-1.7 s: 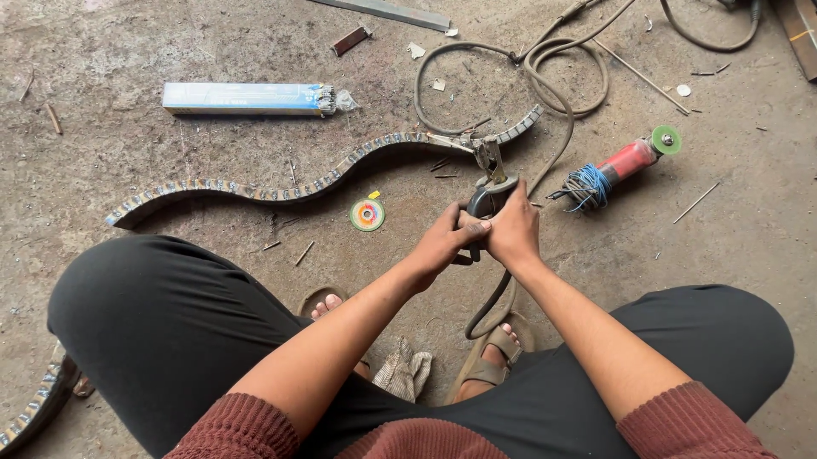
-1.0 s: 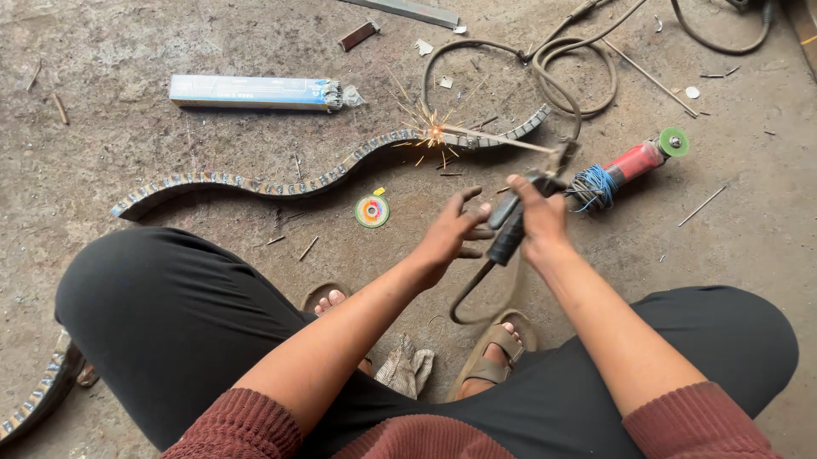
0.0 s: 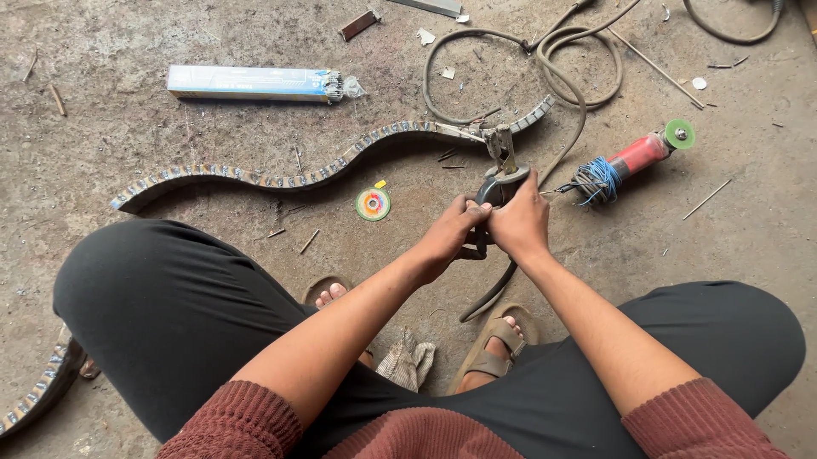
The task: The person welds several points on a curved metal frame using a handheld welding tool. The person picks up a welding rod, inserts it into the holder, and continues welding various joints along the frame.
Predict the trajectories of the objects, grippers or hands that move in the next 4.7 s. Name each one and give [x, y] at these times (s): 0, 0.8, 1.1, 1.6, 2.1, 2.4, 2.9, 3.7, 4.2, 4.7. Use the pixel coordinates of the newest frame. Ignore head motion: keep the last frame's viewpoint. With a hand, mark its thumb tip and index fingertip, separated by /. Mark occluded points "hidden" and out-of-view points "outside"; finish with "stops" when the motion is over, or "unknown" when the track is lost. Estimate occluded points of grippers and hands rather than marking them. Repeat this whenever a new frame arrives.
black welding electrode holder with rod: [499, 186] [499, 187] [499, 186] [483, 187] [500, 187] [508, 183] [501, 186] [500, 187] [533, 196] [504, 182]
left hand: [487, 205]/[489, 204] [487, 205]/[488, 204] [487, 205]/[488, 203] [487, 214]/[480, 208] [487, 203]/[483, 195] [489, 203]/[475, 189] [489, 202]/[487, 196] [490, 205]/[488, 194] [472, 193]/[469, 189] [490, 203]/[490, 205]
right hand: [474, 199]/[515, 176] [473, 201]/[515, 177] [473, 200]/[512, 175] [478, 216]/[496, 174] [481, 218]/[512, 180] [484, 193]/[518, 174] [479, 200]/[511, 174] [475, 202]/[514, 175] [520, 171]/[534, 171] [478, 194]/[512, 172]

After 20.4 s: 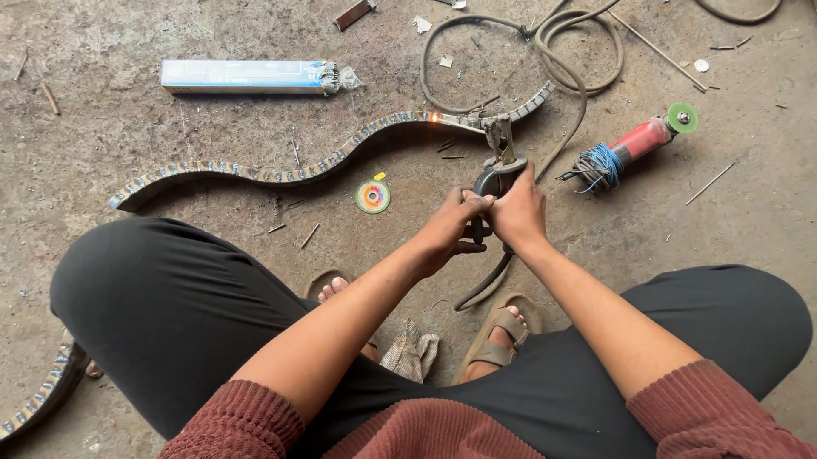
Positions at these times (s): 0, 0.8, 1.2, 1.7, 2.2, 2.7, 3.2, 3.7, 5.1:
black welding electrode holder with rod: [499, 173] [529, 165] [528, 167] [525, 166] stops
left hand: [489, 200]/[481, 206] [495, 201]/[484, 176] [490, 201]/[493, 183] stops
right hand: [468, 190]/[510, 167] [488, 174]/[534, 154] [493, 179]/[543, 159] [489, 183]/[534, 161] stops

